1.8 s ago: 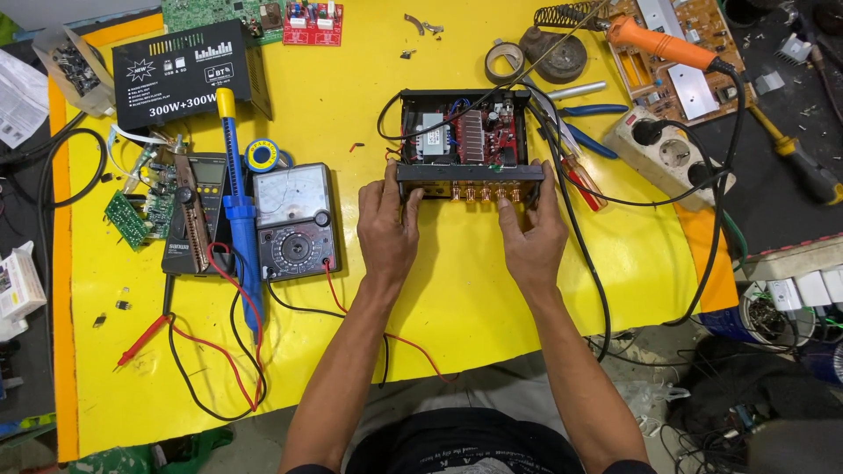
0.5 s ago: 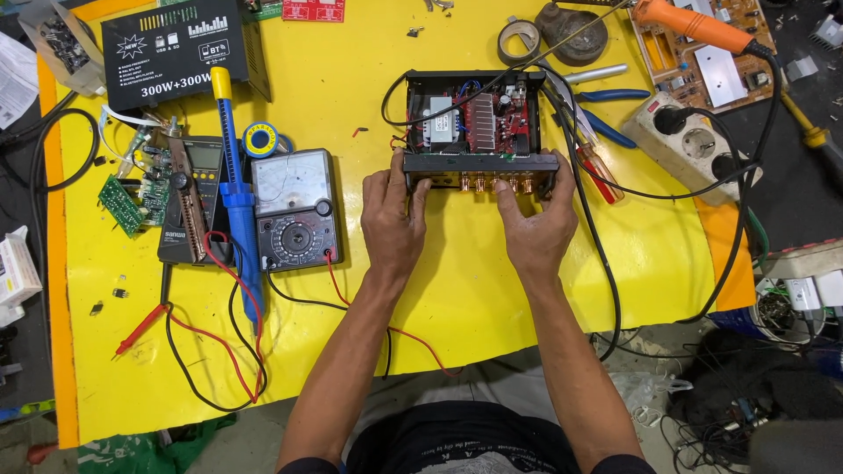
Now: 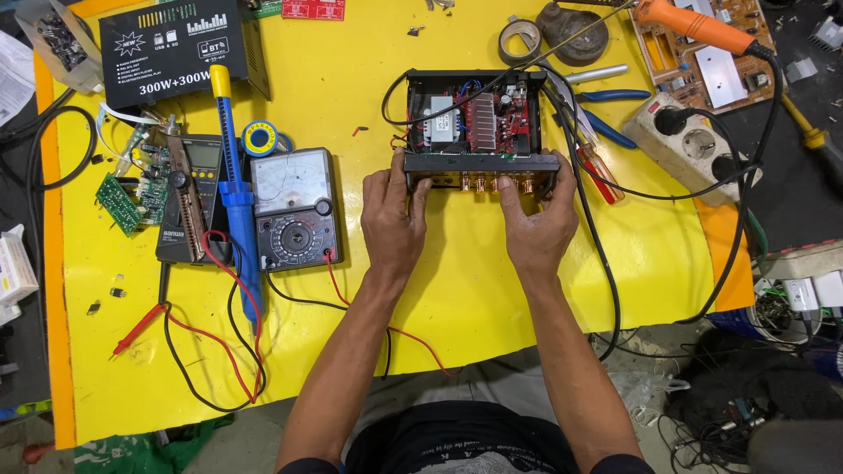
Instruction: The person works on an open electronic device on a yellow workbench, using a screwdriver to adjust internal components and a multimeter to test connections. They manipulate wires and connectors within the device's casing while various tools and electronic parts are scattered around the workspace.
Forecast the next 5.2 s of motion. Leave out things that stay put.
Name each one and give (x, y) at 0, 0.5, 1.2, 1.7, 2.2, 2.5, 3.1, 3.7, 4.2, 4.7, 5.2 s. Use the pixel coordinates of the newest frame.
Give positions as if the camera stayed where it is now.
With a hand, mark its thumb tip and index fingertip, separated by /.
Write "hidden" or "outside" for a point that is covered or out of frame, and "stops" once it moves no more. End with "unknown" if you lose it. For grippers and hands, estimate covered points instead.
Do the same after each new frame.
right hand: (506, 180)/(556, 153) (507, 180)/(554, 155) (502, 185)/(557, 154) (502, 184)/(558, 154) (504, 185)/(556, 154) (518, 190)/(559, 174) (523, 197)/(534, 200) stops

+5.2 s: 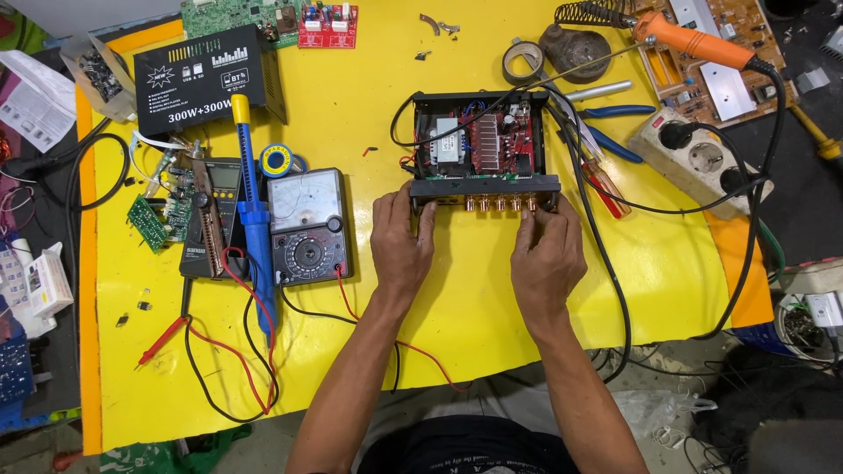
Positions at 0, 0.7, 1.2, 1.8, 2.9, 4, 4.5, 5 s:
open black amplifier with copper knobs: (482, 149) (480, 148) (481, 148) (480, 148) (471, 161) stops
left hand: (430, 203)/(412, 184) (428, 203)/(412, 184) (429, 204)/(411, 185) (427, 203)/(411, 184) (406, 209)/(391, 173) stops
right hand: (529, 211)/(538, 218) (529, 211)/(538, 217) (529, 211)/(538, 216) (527, 211)/(538, 215) (823, 193)/(823, 181) (766, 193)/(770, 175) (764, 197)/(768, 172) (767, 189)/(771, 171)

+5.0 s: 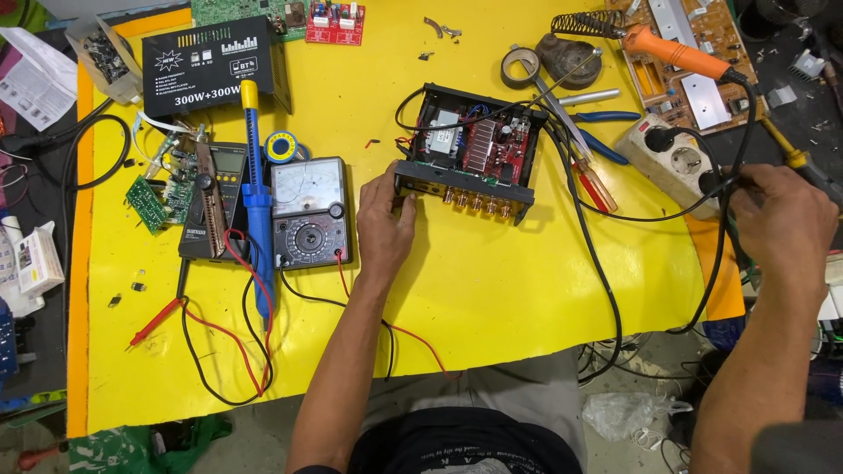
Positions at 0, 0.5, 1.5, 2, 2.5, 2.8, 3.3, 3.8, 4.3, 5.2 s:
open black amplifier with copper knobs: (472, 151) (475, 149) (471, 149) (472, 145) (449, 166) (445, 165) stops
black power cord with two-pin plug: (714, 183) (721, 181) (702, 224) (690, 249) (690, 249) (690, 249) (693, 239) (681, 228) (674, 231) (674, 231)
left hand: (409, 196)/(394, 161) (410, 194)/(396, 161) (407, 200)/(379, 161) (466, 190)/(383, 173) (417, 167)/(362, 129) (381, 133)/(356, 113) (400, 87)/(400, 92) (399, 94)/(404, 99) (395, 96)/(401, 101) (392, 110)/(399, 100)
right hand: (739, 189)/(743, 173) (747, 183)/(748, 167) (671, 185)/(687, 180) (513, 104)/(519, 92) (499, 173)/(508, 155) (527, 161)/(511, 151) (503, 94)/(497, 86) (440, 60)/(430, 56) (411, 94)/(402, 89) (418, 108)/(412, 106)

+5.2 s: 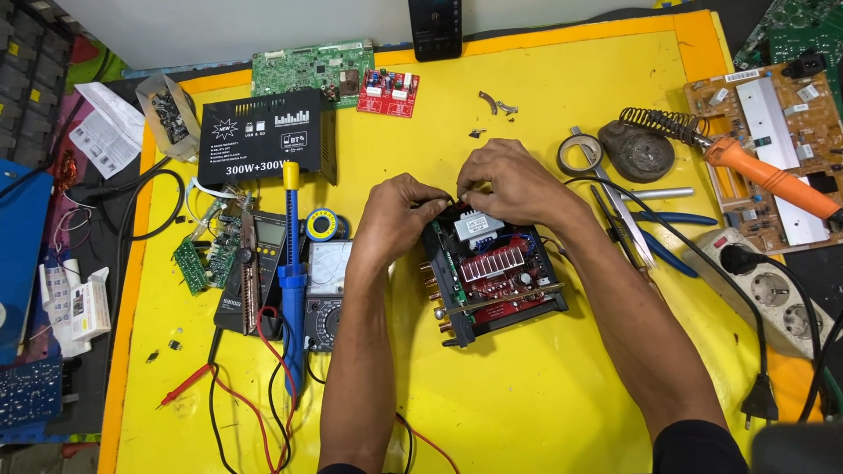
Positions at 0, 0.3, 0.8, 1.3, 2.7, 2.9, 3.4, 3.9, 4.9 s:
black power cord with two-pin plug: (760, 400) (760, 400) (760, 400) (760, 400) (763, 428) stops
left hand: (440, 205)/(448, 194) (445, 202)/(454, 188) (437, 199)/(444, 190) (445, 214)/(451, 204) (452, 205)/(454, 205) (476, 210)/(458, 182) (498, 282)/(495, 179) (504, 285)/(502, 176) (505, 284)/(498, 176)
right hand: (467, 198)/(461, 194) (467, 200)/(463, 194) (466, 199)/(462, 195) (470, 201)/(465, 200) (568, 150)/(548, 137) (556, 138)/(528, 120) (523, 132)/(515, 115) (516, 136)/(516, 117) (510, 142)/(514, 121)

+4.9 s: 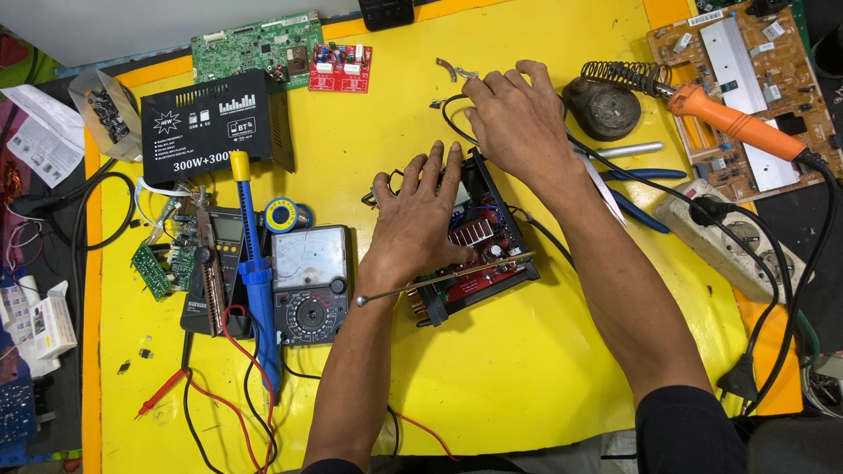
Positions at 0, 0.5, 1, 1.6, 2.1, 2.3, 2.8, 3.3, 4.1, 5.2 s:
open black amplifier with copper knobs: (462, 237) (464, 236) (464, 236) (463, 236) (463, 236) (463, 236) (463, 236) (464, 236) (437, 199) (439, 198)
left hand: (476, 259)/(458, 147) (476, 259)/(458, 148) (476, 259)/(458, 150) (474, 259)/(461, 150) (475, 259)/(459, 151) (476, 258)/(459, 152) (475, 258)/(460, 153) (477, 255)/(464, 162) (413, 179)/(363, 129) (412, 178)/(372, 134)
right hand: (469, 110)/(470, 87) (469, 111)/(470, 90) (468, 112)/(471, 93) (468, 114)/(471, 93) (468, 116)/(470, 92) (468, 116)/(471, 94) (467, 118)/(470, 94) (471, 118)/(468, 91) (469, 157)/(480, 168) (523, 180)/(526, 170)

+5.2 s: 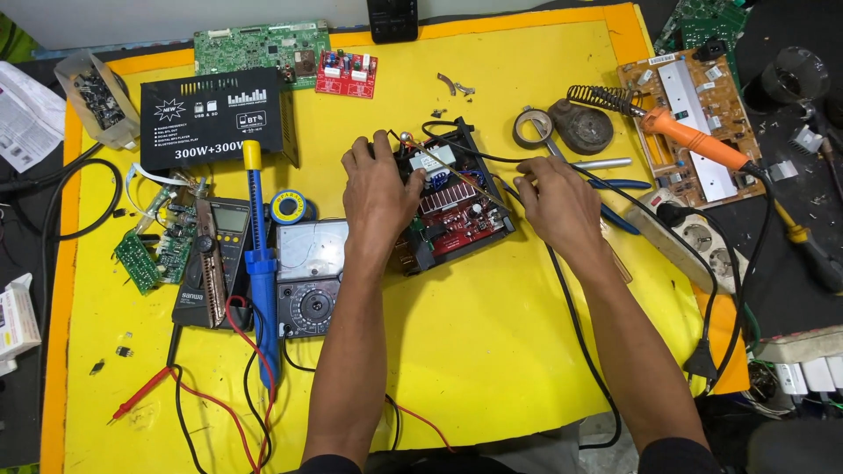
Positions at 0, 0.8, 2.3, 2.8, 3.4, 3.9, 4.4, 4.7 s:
open black amplifier with copper knobs: (443, 196) (443, 196) (442, 197) (448, 197) (464, 200) stops
black power cord with two-pin plug: (699, 361) (699, 356) (688, 366) (677, 393) (677, 393) (677, 393) hidden hidden
left hand: (418, 177)/(382, 134) (418, 175)/(381, 134) (403, 155)/(370, 129) (392, 150)/(375, 143) (381, 170)/(386, 167) (395, 183)/(384, 161) (404, 176)/(381, 149) (406, 175)/(384, 151)
right hand: (520, 182)/(521, 175) (503, 176)/(500, 170) (566, 192)/(555, 178) (515, 231)/(514, 198) (540, 208)/(543, 184) (541, 209)/(552, 183) (542, 213)/(548, 191) (542, 212)/(547, 191)

